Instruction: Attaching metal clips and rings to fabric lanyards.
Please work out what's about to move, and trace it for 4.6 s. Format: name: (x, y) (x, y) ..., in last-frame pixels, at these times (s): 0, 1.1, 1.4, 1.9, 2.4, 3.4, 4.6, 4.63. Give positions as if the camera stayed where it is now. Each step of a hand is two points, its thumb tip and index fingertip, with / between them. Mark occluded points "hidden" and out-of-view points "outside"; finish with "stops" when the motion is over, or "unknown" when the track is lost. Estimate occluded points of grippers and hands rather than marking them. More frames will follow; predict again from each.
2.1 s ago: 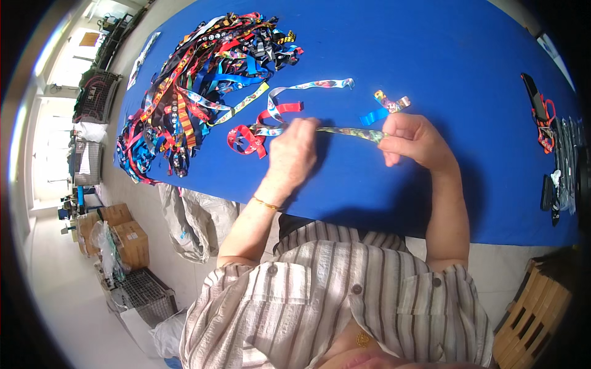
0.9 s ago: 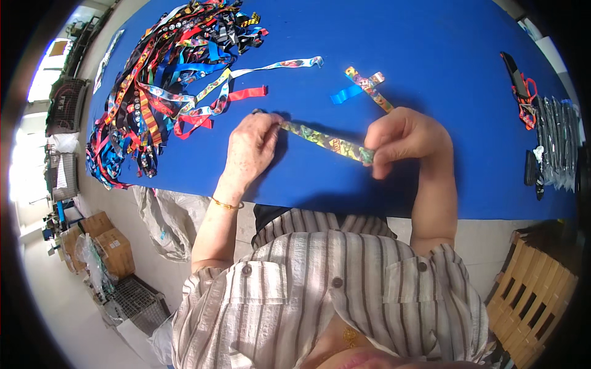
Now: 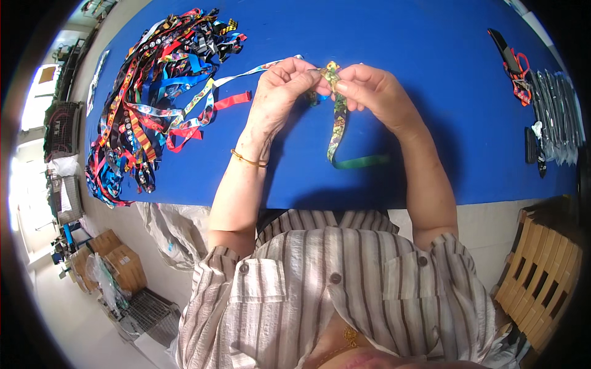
green patterned lanyard: (339, 109) (331, 113) (342, 115) (341, 116) (316, 88) (311, 94) (322, 97) (322, 97)
left hand: (316, 72)/(322, 70) (324, 94)/(333, 94) (332, 99)/(334, 102) (335, 103)/(333, 111) (304, 75)/(315, 80) (279, 68)/(292, 70) (319, 100)/(329, 102) (317, 99)/(327, 100)
right hand: (337, 85)/(333, 91) (332, 90)/(342, 85) (332, 90)/(342, 85) (331, 88)/(337, 88) (327, 100)/(330, 98) (330, 102)/(326, 100) (333, 84)/(327, 84) (333, 84)/(328, 84)

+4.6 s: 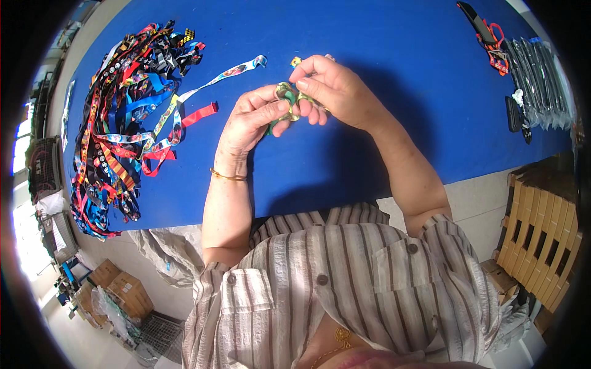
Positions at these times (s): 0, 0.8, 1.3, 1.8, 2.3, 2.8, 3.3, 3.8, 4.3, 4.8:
green patterned lanyard: (289, 98) (291, 95) (285, 93) (284, 90) (287, 86) (305, 57) (311, 51) (312, 66) (304, 65) (305, 63)
left hand: (284, 100)/(295, 99) (273, 93)/(286, 93) (270, 86)/(281, 88) (271, 82)/(286, 86) (264, 77)/(281, 76) (272, 55)/(286, 53) (274, 46)/(289, 44) (285, 53)/(302, 56) (289, 54)/(301, 61) (293, 57)/(303, 64)
right hand: (299, 82)/(294, 82) (297, 85)/(298, 88) (299, 86)/(296, 83) (295, 88)/(296, 89) (300, 75)/(306, 71) (335, 39)/(332, 38) (342, 38)/(338, 39) (333, 45)/(326, 48) (316, 57)/(309, 58) (321, 56)/(314, 52)

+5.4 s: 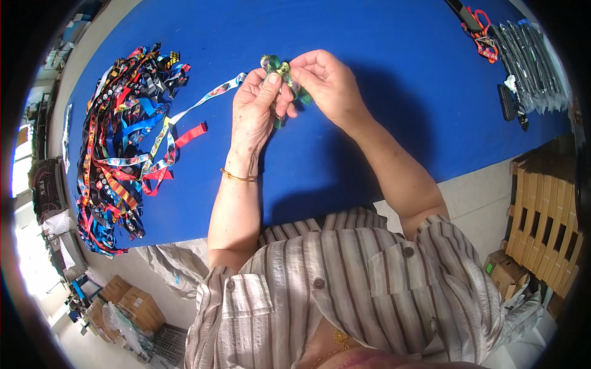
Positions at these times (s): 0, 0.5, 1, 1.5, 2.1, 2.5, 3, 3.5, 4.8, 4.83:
green patterned lanyard: (284, 74) (284, 78) (283, 77) (284, 78) (278, 80) (281, 84) (283, 86) (295, 96) (286, 95) (285, 94)
left hand: (275, 73)/(281, 73) (275, 74)/(281, 75) (264, 70)/(278, 73) (263, 71)/(280, 70) (245, 72)/(256, 66) (258, 72)/(262, 71) (279, 83)/(279, 79) (296, 87)/(293, 86) (286, 95)/(270, 97) (287, 95)/(270, 97)
right hand: (293, 71)/(292, 70) (293, 73)/(294, 71) (292, 74)/(295, 77) (296, 69)/(295, 73) (302, 64)/(302, 67) (296, 72)/(296, 74) (295, 89)/(296, 89) (296, 79)/(300, 85) (297, 95)/(298, 85) (297, 94)/(299, 84)

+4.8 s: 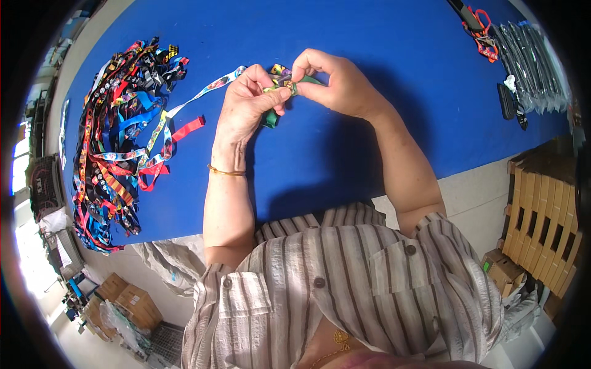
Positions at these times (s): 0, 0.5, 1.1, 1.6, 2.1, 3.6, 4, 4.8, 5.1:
green patterned lanyard: (285, 88) (282, 78) (294, 83) (293, 68) (285, 64) (285, 77) (281, 78) (284, 78) (289, 77)
left hand: (287, 89)/(270, 90) (285, 81)/(271, 86) (286, 84)/(282, 88) (285, 81)/(279, 79) (274, 75)/(279, 61) (277, 73)/(272, 72) (269, 71)/(272, 69) (281, 76)/(272, 76) (285, 76)/(275, 78)
right hand: (298, 87)/(300, 78) (294, 86)/(299, 79) (299, 73)/(292, 81) (308, 58)/(307, 56) (308, 60)/(306, 54) (297, 66)/(294, 68) (296, 70)/(291, 71) (303, 66)/(300, 63) (307, 61)/(303, 57)

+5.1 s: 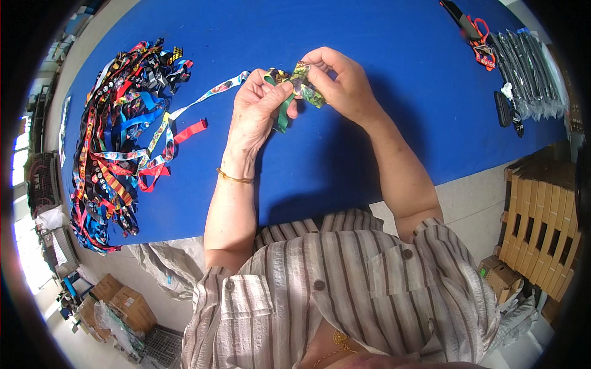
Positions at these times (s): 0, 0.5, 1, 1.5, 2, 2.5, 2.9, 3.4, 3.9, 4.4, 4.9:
left hand: (288, 82)/(278, 84) (291, 82)/(286, 83) (266, 74)/(281, 81) (266, 76)/(280, 72) (279, 79)/(278, 75) (285, 85)/(278, 83) (289, 89)/(281, 85) (292, 94)/(289, 90) (282, 78)/(291, 73) (269, 72)/(277, 72) (264, 73)/(273, 72)
right hand: (309, 69)/(306, 65) (311, 71)/(292, 64) (316, 67)/(298, 61) (313, 68)/(296, 64) (307, 73)/(296, 67) (311, 72)/(304, 66) (311, 79)/(301, 80) (315, 79)/(307, 81) (303, 73)/(300, 77) (304, 61)/(300, 78) (307, 58)/(295, 74)

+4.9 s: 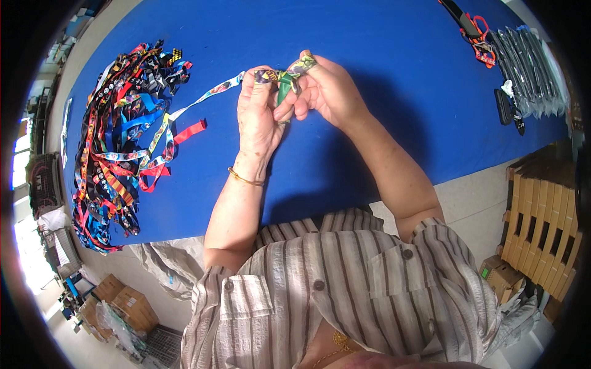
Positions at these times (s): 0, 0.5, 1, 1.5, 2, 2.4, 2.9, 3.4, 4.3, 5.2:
green patterned lanyard: (285, 77) (286, 80) (288, 78) (284, 78) (296, 73) (288, 80) (297, 74) (296, 83) (301, 84) (306, 81)
left hand: (262, 73)/(271, 72) (266, 72)/(285, 74) (272, 80)/(288, 75) (275, 75)/(278, 77) (283, 79)/(281, 70) (276, 78)/(276, 77) (275, 77)/(279, 72) (276, 87)/(279, 91) (288, 96)/(296, 82) (289, 100)/(299, 81)
right hand: (305, 57)/(293, 73) (302, 66)/(293, 71) (308, 55)/(292, 74) (297, 78)/(294, 75) (300, 72)/(299, 72) (305, 65)/(299, 68) (309, 58)/(309, 59) (299, 77)/(302, 70) (302, 76)/(308, 67) (315, 64)/(324, 61)

